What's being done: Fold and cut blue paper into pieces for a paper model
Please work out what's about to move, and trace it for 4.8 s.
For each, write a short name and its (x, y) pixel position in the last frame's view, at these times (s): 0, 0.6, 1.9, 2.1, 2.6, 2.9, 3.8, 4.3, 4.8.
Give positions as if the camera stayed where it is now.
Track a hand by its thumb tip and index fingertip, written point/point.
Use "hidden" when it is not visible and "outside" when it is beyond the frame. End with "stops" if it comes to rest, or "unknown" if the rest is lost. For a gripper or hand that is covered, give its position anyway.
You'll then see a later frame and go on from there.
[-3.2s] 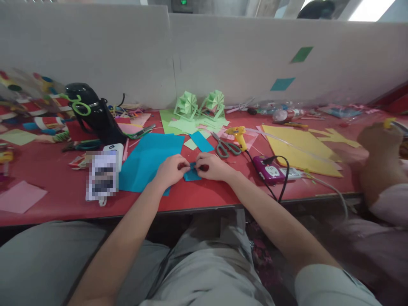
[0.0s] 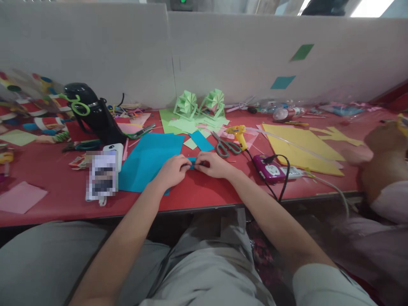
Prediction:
left hand: (189, 166)/(193, 168) (187, 166)/(192, 166) (183, 174)/(190, 172) (180, 178)/(191, 169) (185, 175)/(191, 171) (190, 171)/(192, 168) (188, 164)/(192, 160) (188, 164)/(190, 161) (185, 162)/(186, 149)
right hand: (196, 167)/(197, 169) (195, 166)/(199, 168) (201, 175)/(193, 171) (200, 180)/(193, 167) (204, 180)/(199, 170) (203, 177)/(201, 166) (198, 163)/(199, 171) (198, 160)/(197, 161) (195, 161)/(192, 159)

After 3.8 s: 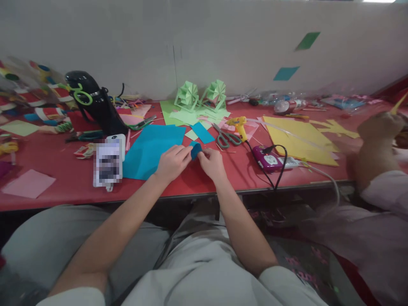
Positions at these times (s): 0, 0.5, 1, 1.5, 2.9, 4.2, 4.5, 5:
small folded blue paper: (196, 150) (195, 148) (191, 149) (196, 153) (196, 160) (198, 152) (192, 148) (194, 151)
left hand: (190, 153)/(194, 149) (190, 153)/(192, 151) (187, 152)/(188, 139) (192, 159)/(197, 151) (193, 155)/(192, 157) (193, 151)/(191, 148) (189, 147)/(188, 145) (191, 148)/(190, 149)
right hand: (199, 152)/(201, 160) (200, 149)/(198, 151) (197, 150)/(194, 149) (201, 152)/(199, 148) (196, 153)/(194, 154) (205, 140)/(201, 143) (199, 147)/(198, 145) (199, 149)/(197, 148)

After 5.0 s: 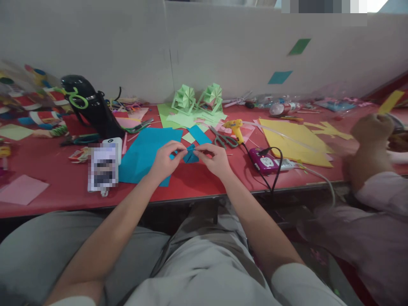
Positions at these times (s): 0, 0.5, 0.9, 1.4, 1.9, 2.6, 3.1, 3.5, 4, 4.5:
left hand: (188, 152)/(187, 152) (187, 152)/(190, 153) (187, 153)/(188, 152) (187, 153)/(186, 149) (186, 152)/(183, 146) (186, 153)/(183, 147) (186, 152)/(187, 149) (185, 151)/(184, 153) (187, 151)/(184, 142) (184, 151)/(183, 146)

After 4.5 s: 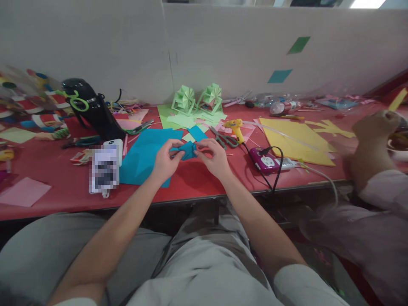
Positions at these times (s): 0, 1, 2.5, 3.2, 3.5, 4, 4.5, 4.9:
small folded blue paper: (188, 151) (187, 153) (189, 155) (188, 154) (188, 152) (187, 159) (190, 162) (191, 166)
left hand: (184, 152)/(183, 146) (185, 153)/(190, 147) (187, 154)/(187, 153) (183, 152)/(184, 154) (185, 150)/(186, 149) (186, 157)/(186, 158) (187, 159)/(186, 160) (187, 163)/(187, 163)
right hand: (196, 152)/(195, 145) (192, 156)/(194, 154) (194, 155)/(194, 157) (193, 156)/(193, 157) (193, 156)/(193, 157) (191, 160)/(190, 163) (194, 155)/(190, 151) (190, 159)/(189, 161)

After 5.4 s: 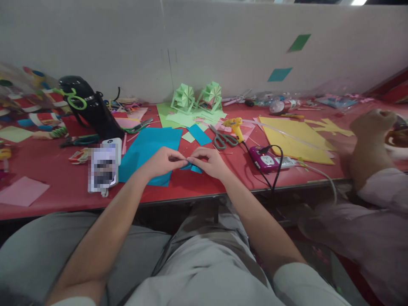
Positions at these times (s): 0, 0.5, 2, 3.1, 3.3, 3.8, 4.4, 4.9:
small folded blue paper: (192, 167) (193, 164) (193, 159) (192, 158) (191, 159) (189, 164) (187, 161) (190, 158)
left hand: (189, 163)/(188, 165) (185, 162)/(185, 164) (188, 155)/(184, 150) (191, 154)/(190, 154) (191, 155)/(190, 157) (192, 154)/(190, 154) (189, 152)/(187, 156) (190, 153)/(186, 157)
right hand: (188, 159)/(189, 163) (191, 157)/(191, 160) (196, 150)/(196, 154) (195, 151)/(194, 155) (194, 151)/(193, 153) (190, 156)/(195, 161) (190, 155)/(194, 162) (192, 153)/(195, 158)

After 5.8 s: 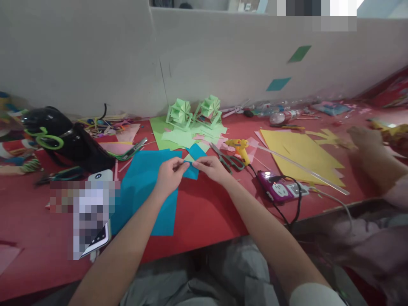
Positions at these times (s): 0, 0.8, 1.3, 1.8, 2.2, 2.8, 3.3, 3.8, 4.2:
small folded blue paper: (191, 170) (186, 169) (186, 169) (186, 169) (182, 166) (182, 173) (184, 178) (197, 143) (197, 143)
left hand: (191, 163)/(187, 168) (185, 162)/(182, 166) (185, 165)/(181, 164) (185, 168)/(183, 162) (182, 165)/(178, 160) (185, 168)/(182, 166) (187, 168)/(184, 166) (176, 176)/(163, 162) (170, 174)/(161, 163)
right hand: (193, 164)/(194, 170) (191, 163)/(192, 168) (190, 168)/(196, 176) (189, 171)/(197, 177) (186, 166)/(195, 175) (186, 175)/(194, 181) (186, 178)/(194, 183) (197, 158)/(195, 165) (191, 165)/(191, 172)

